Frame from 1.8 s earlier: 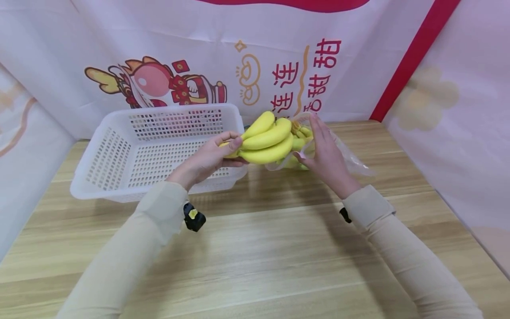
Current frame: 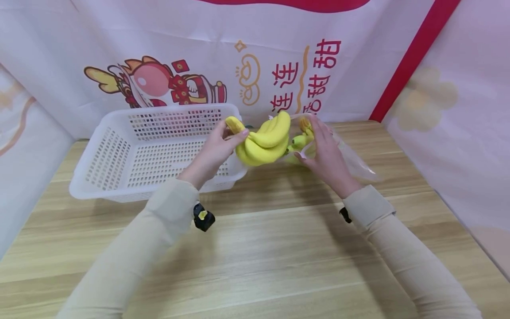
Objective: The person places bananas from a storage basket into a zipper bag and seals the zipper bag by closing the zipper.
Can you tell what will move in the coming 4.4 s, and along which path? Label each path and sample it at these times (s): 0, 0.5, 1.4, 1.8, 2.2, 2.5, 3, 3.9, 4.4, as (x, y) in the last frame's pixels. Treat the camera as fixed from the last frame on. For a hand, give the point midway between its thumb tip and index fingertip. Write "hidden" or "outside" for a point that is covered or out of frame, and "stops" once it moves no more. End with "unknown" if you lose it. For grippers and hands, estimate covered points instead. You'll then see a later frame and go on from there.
bunch of yellow bananas: (263, 142) (259, 145) (269, 143) (273, 143) (277, 143) (277, 142) (280, 137) (283, 142) (286, 140)
left hand: (242, 128) (232, 118) (244, 120) (251, 123) (255, 127) (255, 124) (253, 125) (260, 131) (271, 145)
right hand: (298, 135) (303, 134) (287, 143) (286, 145) (285, 144) (284, 145) (284, 142) stops

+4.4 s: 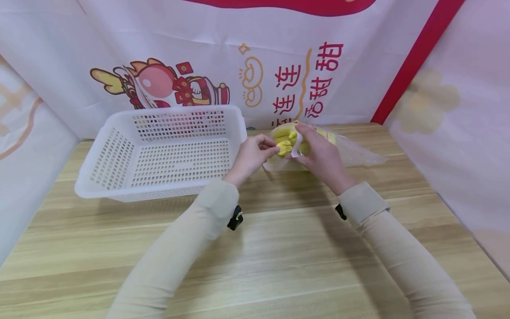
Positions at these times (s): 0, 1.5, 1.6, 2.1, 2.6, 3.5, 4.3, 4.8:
bunch of yellow bananas: (288, 142) (296, 134) (295, 133) (299, 142) (295, 144) stops
clear zipper bag: (331, 148) (309, 140) (308, 140) (308, 144) (305, 146) (305, 146) (312, 145) (311, 145)
green-tipped banana: hidden (320, 155) (320, 154) (323, 162) (320, 164) (317, 168) (310, 168) (310, 168)
green-tipped banana: hidden (326, 167) (326, 167) (321, 178) (312, 181) (311, 183) (307, 183) (306, 181)
left hand: (274, 146) (246, 124) (247, 125) (259, 125) (258, 128) (262, 125) (269, 123) (268, 122)
right hand: (289, 142) (324, 102) (329, 100) (339, 98) (336, 99) (310, 82) (272, 117) (271, 121)

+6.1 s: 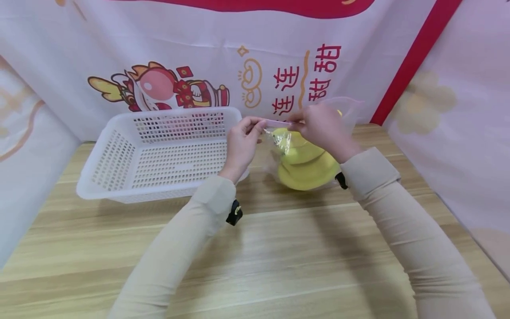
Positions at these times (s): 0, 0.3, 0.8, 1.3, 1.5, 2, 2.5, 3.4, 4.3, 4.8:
left hand: (263, 122) (265, 119) (278, 123) (270, 123) (268, 123) (261, 124) (256, 126) unknown
right hand: (282, 126) (284, 124) (284, 124) (295, 127) (299, 126) (309, 121) (315, 122) (321, 115) (346, 111) (345, 109)

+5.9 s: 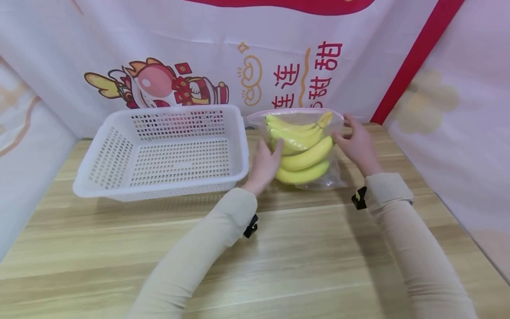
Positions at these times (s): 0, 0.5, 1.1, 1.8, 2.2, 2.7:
bunch of yellow bananas: (296, 136) (291, 134) (282, 136) (283, 135) (287, 135) (296, 134)
green-tipped banana: (307, 159) (303, 153) (299, 147) (299, 147) (305, 145) (315, 145)
green-tipped banana: (302, 175) (299, 170) (296, 162) (295, 162) (300, 161) (310, 160)
left hand: (266, 135) (268, 143) (265, 150) (269, 150) (275, 149) (285, 150)
right hand: (334, 121) (323, 132) (314, 140) (310, 142) (315, 142) (326, 140)

